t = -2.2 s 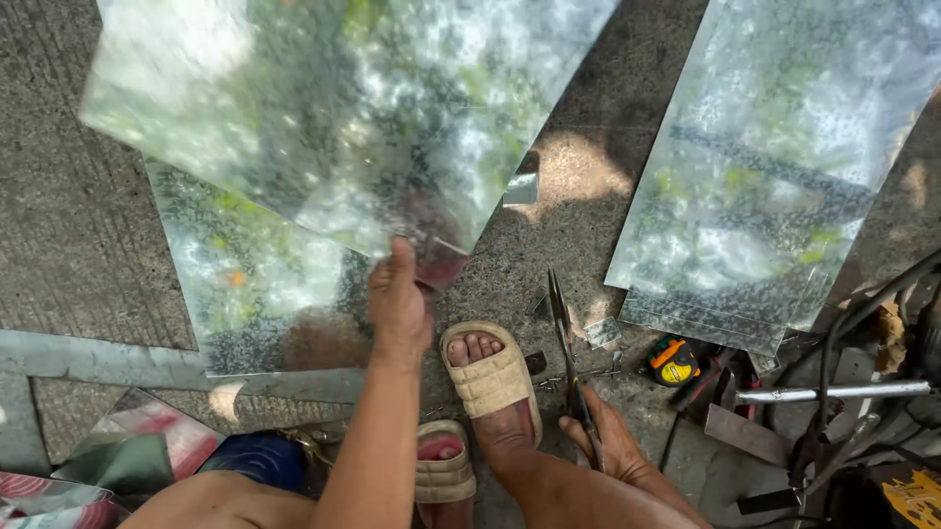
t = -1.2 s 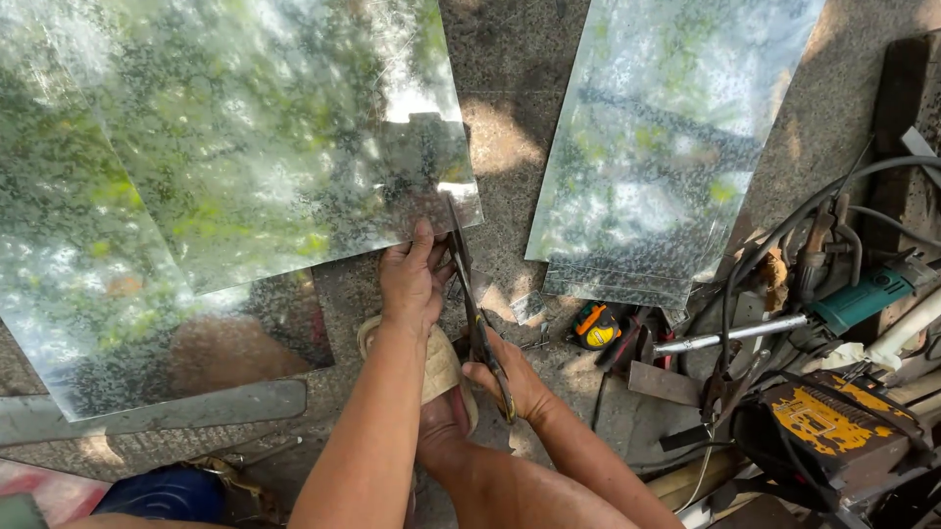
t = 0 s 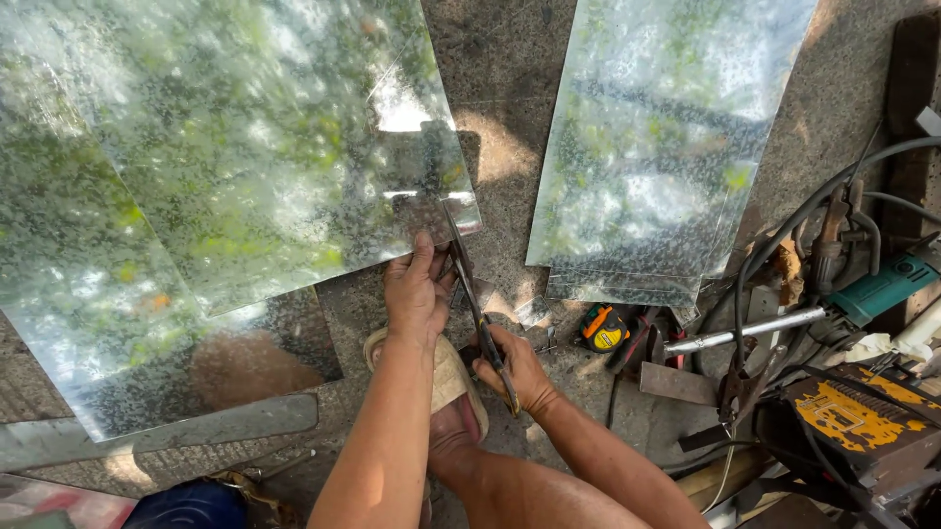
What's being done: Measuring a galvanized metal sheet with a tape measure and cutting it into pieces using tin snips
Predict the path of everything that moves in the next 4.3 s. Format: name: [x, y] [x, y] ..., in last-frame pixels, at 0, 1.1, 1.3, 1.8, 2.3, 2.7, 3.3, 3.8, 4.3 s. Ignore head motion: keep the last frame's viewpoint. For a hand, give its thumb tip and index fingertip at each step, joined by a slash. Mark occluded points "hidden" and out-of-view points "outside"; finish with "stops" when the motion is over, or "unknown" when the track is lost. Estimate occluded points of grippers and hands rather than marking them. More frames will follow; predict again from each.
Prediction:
large galvanized metal sheet: [265, 118] [240, 92] [241, 91] [252, 89] [220, 84] [292, 96] [435, 72] [426, 93] [426, 98]
tin snips: [476, 312] [479, 319] [494, 353] [501, 366] [498, 361] [496, 360] [472, 340] [454, 316] [453, 315]
small square metal offcut: hidden hidden [447, 209] [468, 230] [488, 250] stops
left hand: [420, 237]/[430, 247] [418, 249]/[425, 258] [450, 252]/[440, 232] [455, 166]/[442, 170] [167, 273]/[145, 281] [274, 300]/[272, 285] [382, 233]/[388, 233] [379, 234]/[394, 236] [380, 234]/[394, 240]
right hand: [477, 363]/[472, 344] [481, 371]/[483, 349] [503, 415]/[507, 394] [502, 418]/[504, 398] [498, 416]/[499, 399] [497, 419]/[500, 400] [477, 399]/[470, 370] [457, 374]/[456, 349] [453, 374]/[450, 346]

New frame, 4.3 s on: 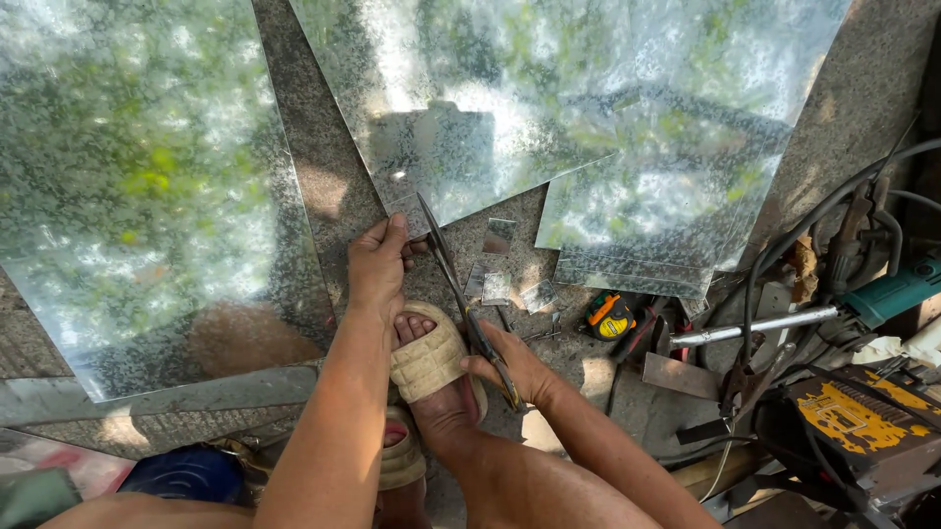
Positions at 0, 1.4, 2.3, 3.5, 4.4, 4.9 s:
large galvanized metal sheet: [448, 81] [442, 71] [248, 85] [277, 109] [267, 93] [269, 82]
tin snips: [465, 306] [473, 310] [495, 325] [494, 312] stops
left hand: [395, 219]/[409, 226] [368, 151]/[362, 161] [426, 221]/[444, 228] [424, 215]/[436, 234] stops
right hand: [461, 364]/[460, 336] [478, 368]/[483, 359] [491, 388]/[485, 356] [484, 362]/[486, 339] stops

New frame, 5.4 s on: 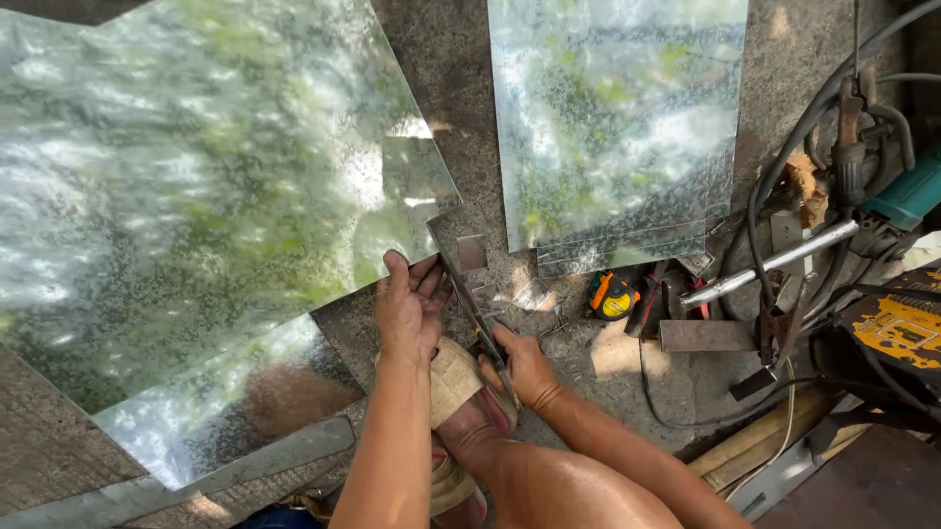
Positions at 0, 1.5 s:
tin snips: [476, 320] [515, 333]
left hand: [385, 255]/[402, 270] [314, 292]/[298, 293]
right hand: [482, 359]/[488, 351] [517, 384]/[517, 368]

